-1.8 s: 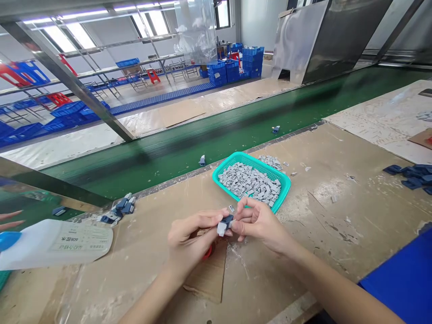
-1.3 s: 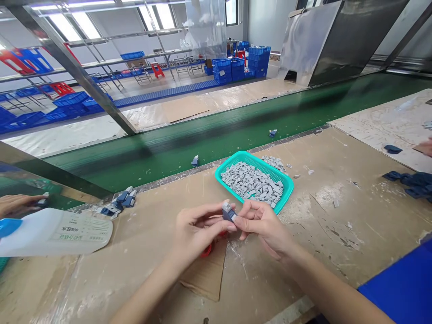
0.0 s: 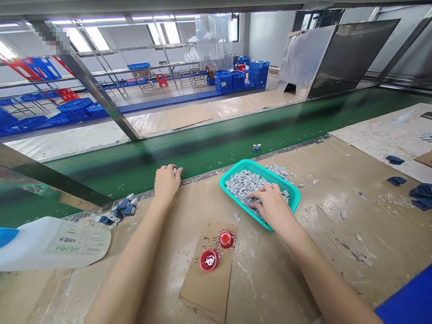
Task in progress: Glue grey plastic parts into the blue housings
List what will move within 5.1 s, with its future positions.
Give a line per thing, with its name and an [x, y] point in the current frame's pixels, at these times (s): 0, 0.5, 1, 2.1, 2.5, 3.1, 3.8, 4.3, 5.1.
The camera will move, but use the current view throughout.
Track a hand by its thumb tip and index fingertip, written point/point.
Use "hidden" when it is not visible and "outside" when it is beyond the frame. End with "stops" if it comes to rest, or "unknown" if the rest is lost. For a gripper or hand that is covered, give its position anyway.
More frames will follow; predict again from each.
blue housing with grey tip: [174, 169] [148, 184] [81, 221] [81, 221] [81, 221] hidden hidden hidden hidden
blue housing with grey tip: hidden [164, 177] [174, 216] [173, 230] [186, 245] [199, 263] [203, 244] [167, 171] hidden
small grey plastic part: hidden hidden [233, 227] [229, 241] [229, 239] [220, 244] hidden hidden hidden
left hand: [179, 170]/[177, 168] [169, 181]/[168, 173] [178, 215]/[178, 207] [184, 229]/[177, 223] [205, 242]/[194, 229] [222, 255]/[209, 244] [213, 243]/[208, 221] [168, 178]/[170, 169] unknown
right hand: [253, 201]/[249, 198] [254, 193]/[253, 192] [240, 227]/[234, 226] [227, 239]/[233, 242] [228, 237]/[234, 238] [219, 241]/[226, 246] [244, 213]/[242, 213] [258, 206]/[256, 212] [256, 195]/[252, 198]

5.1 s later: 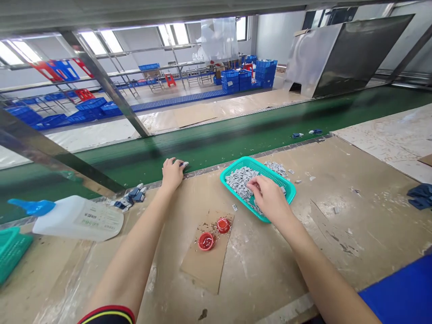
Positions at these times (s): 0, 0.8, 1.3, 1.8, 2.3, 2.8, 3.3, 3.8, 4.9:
blue housing with grey tip: hidden [128, 229] [146, 227] [176, 232] [192, 236] [197, 238] [147, 220] [136, 222] [94, 257]
small grey plastic part: hidden [222, 226] [224, 226] [222, 223] [213, 230] hidden hidden hidden hidden
right hand: [250, 187]/[247, 190] [223, 223]/[226, 227] [224, 224]/[228, 228] [223, 221]/[229, 226] [213, 228]/[220, 233] [210, 234]/[220, 233] [257, 196]/[253, 194] [255, 199]/[255, 204] [221, 227]/[238, 226]

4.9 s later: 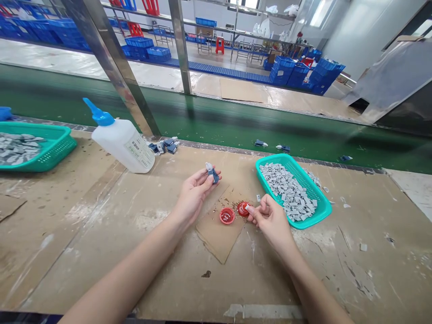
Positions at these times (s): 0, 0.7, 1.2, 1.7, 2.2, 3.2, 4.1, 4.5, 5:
blue housing with grey tip: [213, 173] [234, 130] [234, 127] [234, 127] [234, 127] [234, 127] [234, 127] hidden hidden
blue housing with grey tip: [261, 143] [261, 143] [259, 130] [297, 173] [303, 185] [220, 128] [209, 129] stops
blue housing with grey tip: [283, 148] [283, 148] [283, 148] [283, 148] [283, 148] [283, 148] [227, 133] [212, 151] [212, 151]
small grey plastic part: [247, 207] [251, 203] [257, 198] [275, 192] [270, 196] hidden hidden hidden hidden
small grey plastic part: hidden hidden hidden hidden hidden hidden [257, 200] [250, 204] [247, 205]
left hand: [216, 176]/[215, 167] [222, 140]/[227, 137] [240, 139]/[243, 137] [259, 186]/[254, 180] [269, 201]/[262, 191] [214, 135]/[215, 124] [226, 141]/[220, 139] [201, 153]/[202, 158] [215, 146]/[212, 143]
right hand: [247, 205]/[263, 211] [253, 200]/[270, 207] [260, 195]/[274, 202] [281, 190]/[293, 199] [274, 192]/[287, 199] [285, 189]/[283, 191] [262, 199]/[260, 198] [252, 203]/[260, 205] [249, 205]/[263, 209]

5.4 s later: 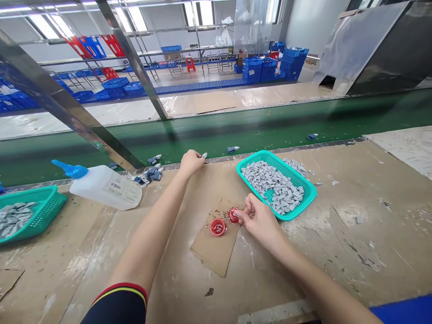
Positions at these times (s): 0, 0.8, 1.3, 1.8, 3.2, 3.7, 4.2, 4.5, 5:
blue housing with grey tip: [202, 156] [229, 209] [231, 210] [232, 210] [195, 148] [171, 151] [182, 148] [177, 148] [167, 146]
blue housing with grey tip: [233, 149] [233, 149] [233, 149] [233, 149] [233, 149] hidden hidden hidden [208, 134]
left hand: [211, 159]/[207, 160] [234, 216]/[230, 206] [236, 218]/[234, 211] [229, 216]/[232, 208] [192, 154]/[198, 148] [170, 154]/[171, 150] [184, 154]/[178, 148] [177, 151]/[174, 147] [203, 144]/[203, 137]
right hand: [236, 211]/[250, 212] [241, 206]/[258, 210] [236, 209]/[251, 211] [235, 210]/[231, 207] [273, 191]/[273, 182] [274, 189]/[273, 183] [278, 186]/[275, 180] [264, 187]/[266, 187] [272, 179]/[269, 182]

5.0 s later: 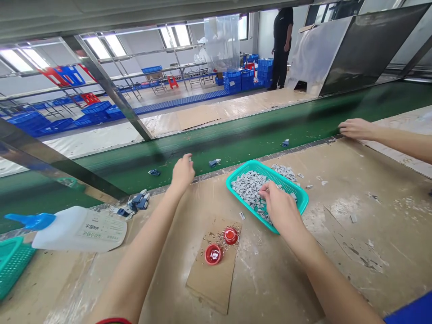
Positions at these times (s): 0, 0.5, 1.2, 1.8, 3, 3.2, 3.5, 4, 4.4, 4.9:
blue housing with grey tip: [190, 158] [184, 177] [160, 245] [192, 260] [180, 186] [186, 172] [178, 179] [157, 198] stops
blue housing with grey tip: [215, 163] [212, 173] [203, 185] [203, 185] [203, 185] [203, 185] [203, 185] [195, 193] [188, 229] [210, 247]
small grey plastic part: hidden hidden hidden hidden hidden hidden [247, 206] [231, 238] [230, 240] [228, 240]
left hand: [191, 163]/[189, 156] [213, 174]/[211, 171] [199, 218]/[193, 213] [223, 241]/[217, 231] [180, 188]/[183, 179] [186, 177]/[188, 169] [200, 175]/[196, 172] [197, 194]/[200, 189] [196, 227]/[193, 219] [224, 244]/[217, 235]
right hand: [264, 192]/[261, 195] [231, 231]/[234, 235] [230, 235]/[236, 240] [228, 237]/[235, 242] [262, 205]/[259, 207] [262, 200]/[260, 202] [251, 208]/[246, 205] [232, 236]/[242, 233] [230, 237]/[248, 230] [228, 236]/[249, 232]

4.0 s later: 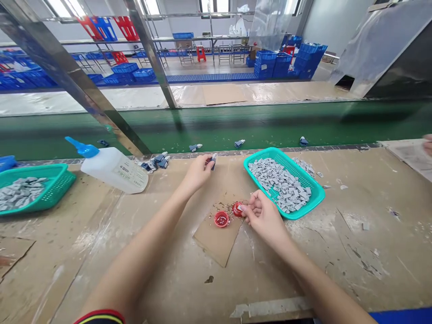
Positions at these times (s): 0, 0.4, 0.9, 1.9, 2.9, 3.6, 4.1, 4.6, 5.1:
blue housing with grey tip: [213, 161] [208, 185] [231, 200] [217, 144] [172, 145] stops
blue housing with grey tip: [240, 142] [240, 142] [240, 142] hidden [191, 148] [183, 214] [227, 216] [232, 219] [207, 155]
small grey plastic part: hidden hidden hidden hidden [240, 204] [240, 207] [237, 215] hidden hidden
left hand: [213, 163]/[216, 160] [212, 188]/[209, 181] [236, 207]/[229, 199] [212, 151]/[217, 143] [192, 149]/[193, 147] [186, 216]/[182, 204] [228, 222]/[221, 210] [235, 225]/[232, 213] [207, 161]/[211, 147]
right hand: [241, 206]/[250, 206] [240, 205]/[257, 204] [242, 201]/[261, 204] [276, 189]/[275, 191] [243, 204]/[244, 206] [239, 205]/[243, 210] [238, 213]/[244, 218] [233, 220]/[242, 218] [276, 188]/[274, 185]

